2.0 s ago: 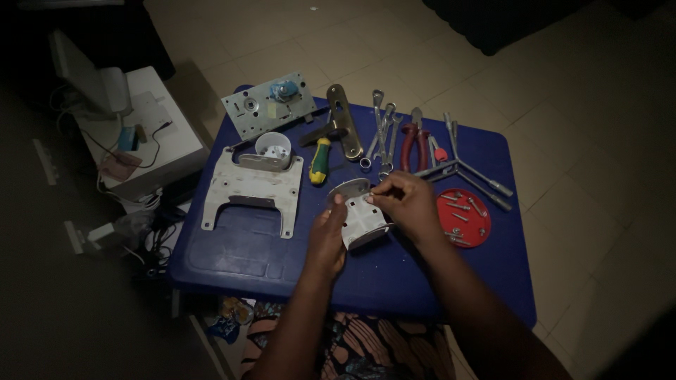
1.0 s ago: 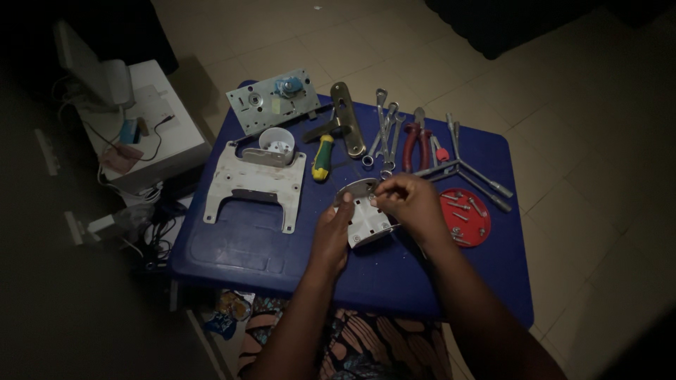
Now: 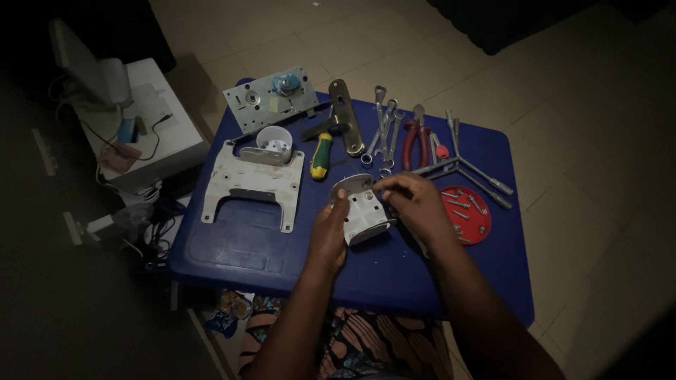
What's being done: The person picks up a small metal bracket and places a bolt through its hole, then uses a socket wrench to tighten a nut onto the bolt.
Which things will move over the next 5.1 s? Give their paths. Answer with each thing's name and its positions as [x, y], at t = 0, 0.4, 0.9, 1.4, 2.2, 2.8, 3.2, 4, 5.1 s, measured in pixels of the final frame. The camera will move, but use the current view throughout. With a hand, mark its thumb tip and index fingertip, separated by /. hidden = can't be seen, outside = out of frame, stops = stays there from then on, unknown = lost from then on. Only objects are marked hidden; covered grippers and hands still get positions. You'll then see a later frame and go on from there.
Y-shaped socket wrench: [457, 158] [457, 158] [457, 158] [457, 158] [457, 158] [460, 154] [461, 158] [490, 157] [454, 171]
right hand: [385, 197]/[378, 194] [385, 199]/[377, 195] [387, 201]/[377, 197] [417, 217]/[415, 213] [439, 204]/[444, 195] [463, 162]/[456, 149] [460, 159]/[455, 154] [481, 147]/[475, 147] [441, 167]/[436, 168]

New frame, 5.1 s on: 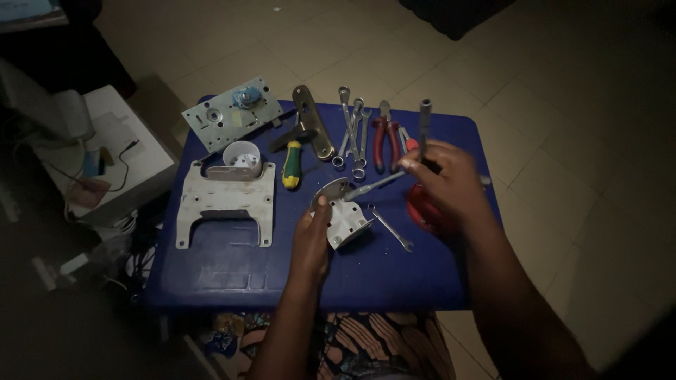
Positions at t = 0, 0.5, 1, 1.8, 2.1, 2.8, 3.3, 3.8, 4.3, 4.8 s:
small white metal bracket: [343, 215] [343, 218] [346, 219] [344, 215] [341, 211] [340, 207] [336, 187] [331, 182] [333, 189] [336, 185]
Y-shaped socket wrench: [421, 167] [400, 165] [402, 167] [402, 176] [400, 175] [403, 165] [407, 156] [396, 149] [399, 166] [397, 152]
left hand: [321, 199]/[338, 200] [327, 201]/[341, 203] [332, 204]/[341, 202] [328, 200]/[340, 201] [323, 197]/[335, 197] [325, 198]/[333, 194] [321, 172]/[324, 163] [316, 169]/[317, 163] stops
right hand: [408, 164]/[404, 166] [392, 164]/[384, 165] [387, 167]/[384, 155] [414, 173]/[412, 122] [405, 180]/[384, 167] [390, 151]/[409, 183] [403, 140]/[405, 178] [406, 164]/[393, 152] [406, 176]/[404, 160] [395, 143]/[398, 147]

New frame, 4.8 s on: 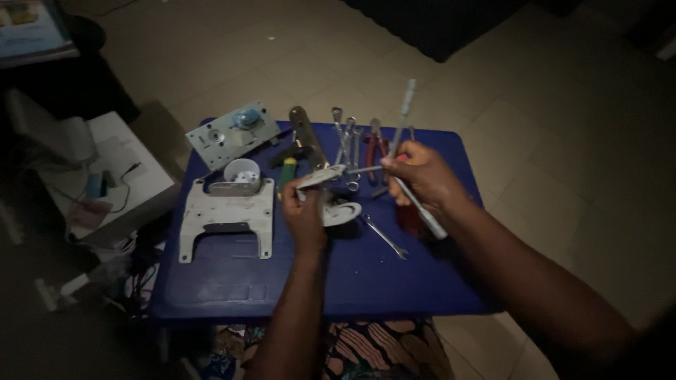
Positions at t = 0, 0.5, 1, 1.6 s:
Y-shaped socket wrench: [389, 167] [385, 176] [400, 195] [398, 191]
left hand: [314, 186]/[312, 181] [312, 191]/[309, 182] [324, 194]/[331, 187] [319, 194]/[325, 174]
right hand: [386, 159]/[389, 162] [388, 193]/[377, 171] [374, 217]/[367, 202] [378, 160]/[386, 192]

